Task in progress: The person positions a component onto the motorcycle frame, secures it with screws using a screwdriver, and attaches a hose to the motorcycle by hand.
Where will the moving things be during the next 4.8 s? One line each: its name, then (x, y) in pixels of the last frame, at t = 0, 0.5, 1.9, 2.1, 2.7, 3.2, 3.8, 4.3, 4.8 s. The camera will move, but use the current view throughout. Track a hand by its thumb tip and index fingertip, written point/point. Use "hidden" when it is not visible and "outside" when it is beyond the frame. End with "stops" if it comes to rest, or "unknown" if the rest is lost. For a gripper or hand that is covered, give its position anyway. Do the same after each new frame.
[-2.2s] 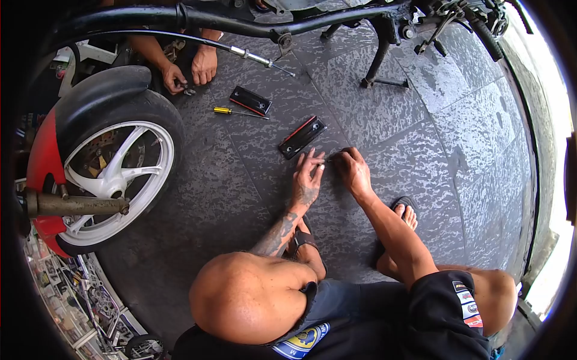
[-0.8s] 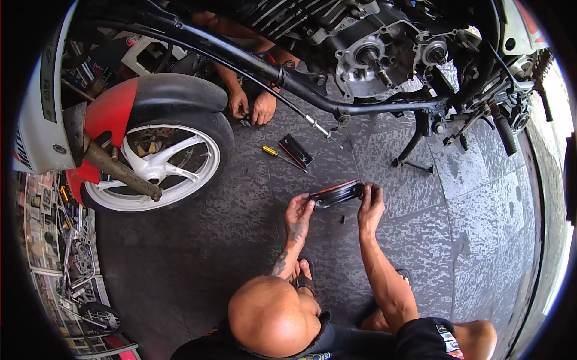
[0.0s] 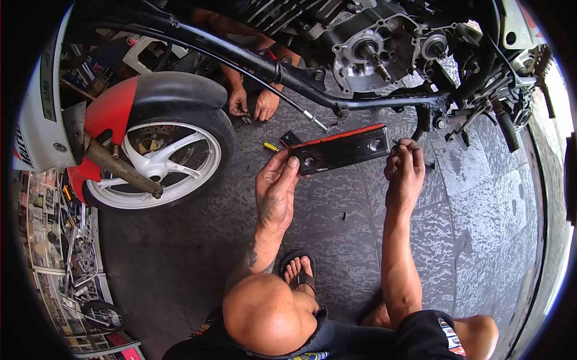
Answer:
long black cover with red edge: (340, 149) (349, 81) (318, 104) (328, 101) (353, 89) (360, 93) (341, 11) outside outside
small dark bolt: (395, 148) (407, 111) (322, 200) (324, 152) (313, 117) (317, 111) (291, 34) (287, 21) (290, 18)
left hand: (294, 159)/(300, 148) (275, 89)/(279, 72) (264, 126)/(270, 114) (275, 121)/(279, 108) (294, 118)/(292, 101) (299, 121)/(297, 106) (271, 43)/(264, 29) (278, 46)/(262, 28) (275, 55)/(253, 29)
right hand: (409, 146)/(407, 141) (416, 113)/(406, 99) (321, 204)/(325, 196) (329, 163)/(337, 151) (319, 128)/(329, 117) (319, 120)/(329, 107) (292, 37)/(310, 39) (285, 25)/(311, 37) (290, 19)/(306, 39)

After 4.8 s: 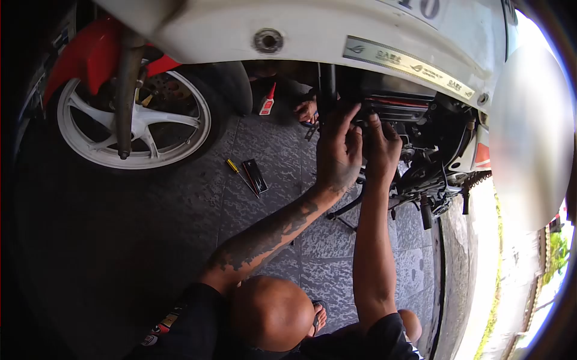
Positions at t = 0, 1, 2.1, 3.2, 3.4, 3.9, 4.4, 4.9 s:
long black cover with red edge: (395, 110) (374, 102) (379, 106) (393, 117) (395, 119) (393, 119) (397, 121) (389, 120)
yellow-handled screwdriver: (241, 175) (241, 175) (246, 181) (343, 114) (347, 109) (345, 112) (349, 104) (353, 122)
small dark bolt: (371, 111) hidden hidden hidden hidden hidden (377, 116) (374, 123)
left hand: (357, 128)/(359, 106) (351, 143)/(343, 108) (238, 174)/(240, 167) (345, 126)/(349, 112) (355, 119)/(357, 107) (356, 120)/(356, 112) (363, 116)/(358, 108) (357, 128)/(352, 121)
right hand: (373, 114)/(366, 125) (358, 122)/(364, 120) (363, 115)/(375, 109) (368, 115)/(378, 120) (370, 114)/(381, 128) (381, 121)/(383, 124) (381, 125)/(386, 124) (373, 127)/(379, 120)

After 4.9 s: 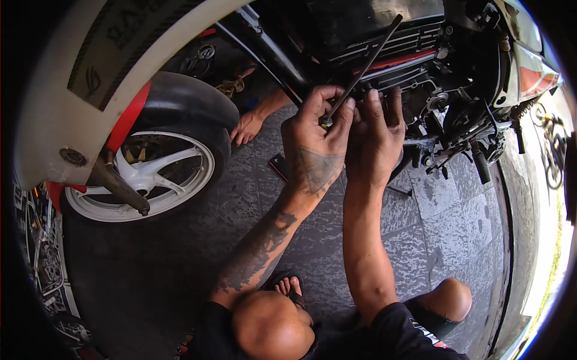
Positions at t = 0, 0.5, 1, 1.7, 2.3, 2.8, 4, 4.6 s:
long black cover with red edge: (392, 71) (397, 79) (412, 96) (427, 112) (420, 112) (424, 112) (413, 118) (397, 91)
yellow-handled screwdriver: (347, 92) (301, 117) (273, 120) (270, 100) (262, 95) (239, 138) (263, 82) hidden
small dark bolt: (373, 84) (372, 95) (387, 109) (407, 122) (400, 122) (402, 127) (392, 136) (374, 107)
left hand: (351, 101)/(343, 92) (295, 146)/(292, 138) (275, 135)/(269, 122) (290, 114)/(283, 98) (289, 110)/(284, 92) (254, 154)/(248, 136) (259, 95)/(270, 88) (265, 95)/(274, 95)
right hand: (373, 92)/(381, 75) (380, 102)/(388, 79) (393, 119)/(403, 93) (415, 133)/(421, 109) (410, 133)/(414, 108) (411, 135)/(415, 110) (400, 143)/(408, 117) (384, 116)/(394, 85)

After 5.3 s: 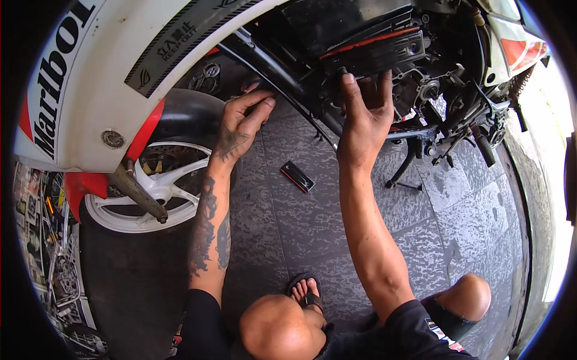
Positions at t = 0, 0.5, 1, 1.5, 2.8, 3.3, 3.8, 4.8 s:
right hand: (349, 74)/(367, 61) (342, 73)/(371, 58) (343, 75)/(351, 68) stops

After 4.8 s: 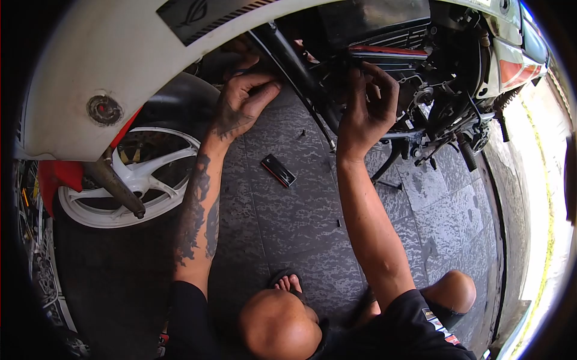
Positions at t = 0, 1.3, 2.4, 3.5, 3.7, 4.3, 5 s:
long black cover with red edge: (388, 58) (388, 59) (386, 60) (385, 70) (387, 71) (368, 73) hidden
yellow-handled screwdriver: hidden hidden (265, 97) (317, 79) (335, 69) (302, 75) (316, 101)
small dark bolt: (356, 65) (357, 63) (353, 62) (350, 77) (351, 78) hidden hidden
left hand: (276, 84)/(284, 86) (278, 84)/(285, 84) (255, 108)/(262, 93) (334, 86)/(323, 57) (349, 80)/(337, 53) (336, 84)/(324, 71) (333, 75)/(322, 68)
right hand: (355, 70)/(366, 70) (355, 71)/(365, 73) (353, 71)/(364, 70) (347, 82)/(362, 79) (349, 84)/(364, 79) (341, 91)/(355, 84) (350, 78)/(359, 74)

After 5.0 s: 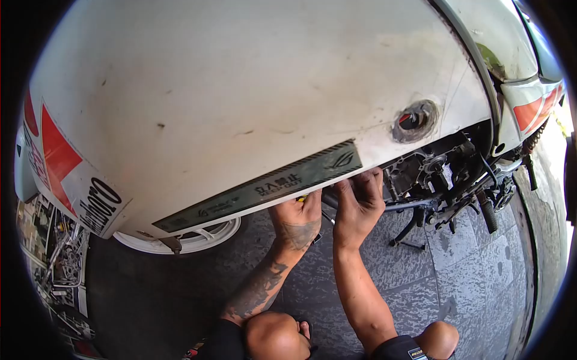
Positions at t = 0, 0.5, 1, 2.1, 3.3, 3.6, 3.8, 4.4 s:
long black cover with red edge: hidden hidden (366, 144) (343, 155) (340, 160) (339, 153) (340, 157) (369, 141)
yellow-handled screwdriver: (301, 198) (303, 195) (313, 155) (310, 153) (318, 169) (313, 161) (313, 162) (312, 153)
small dark bolt: hidden hidden (335, 164) (338, 176) (358, 191) (366, 191) (362, 195) (373, 168)
left hand: (318, 173)/(308, 166) (319, 170)/(303, 160) (326, 159)/(313, 164) (331, 157)/(315, 161) (339, 166)/(325, 172) (339, 158)/(323, 166) (336, 158)/(317, 162) (329, 157)/(315, 164)
right hand: (334, 173)/(342, 169) (335, 172)/(343, 167) (338, 169)/(348, 164) (339, 180)/(353, 175) (349, 203)/(355, 195) (362, 202)/(366, 193) (363, 201)/(366, 192) (376, 172)/(378, 155)

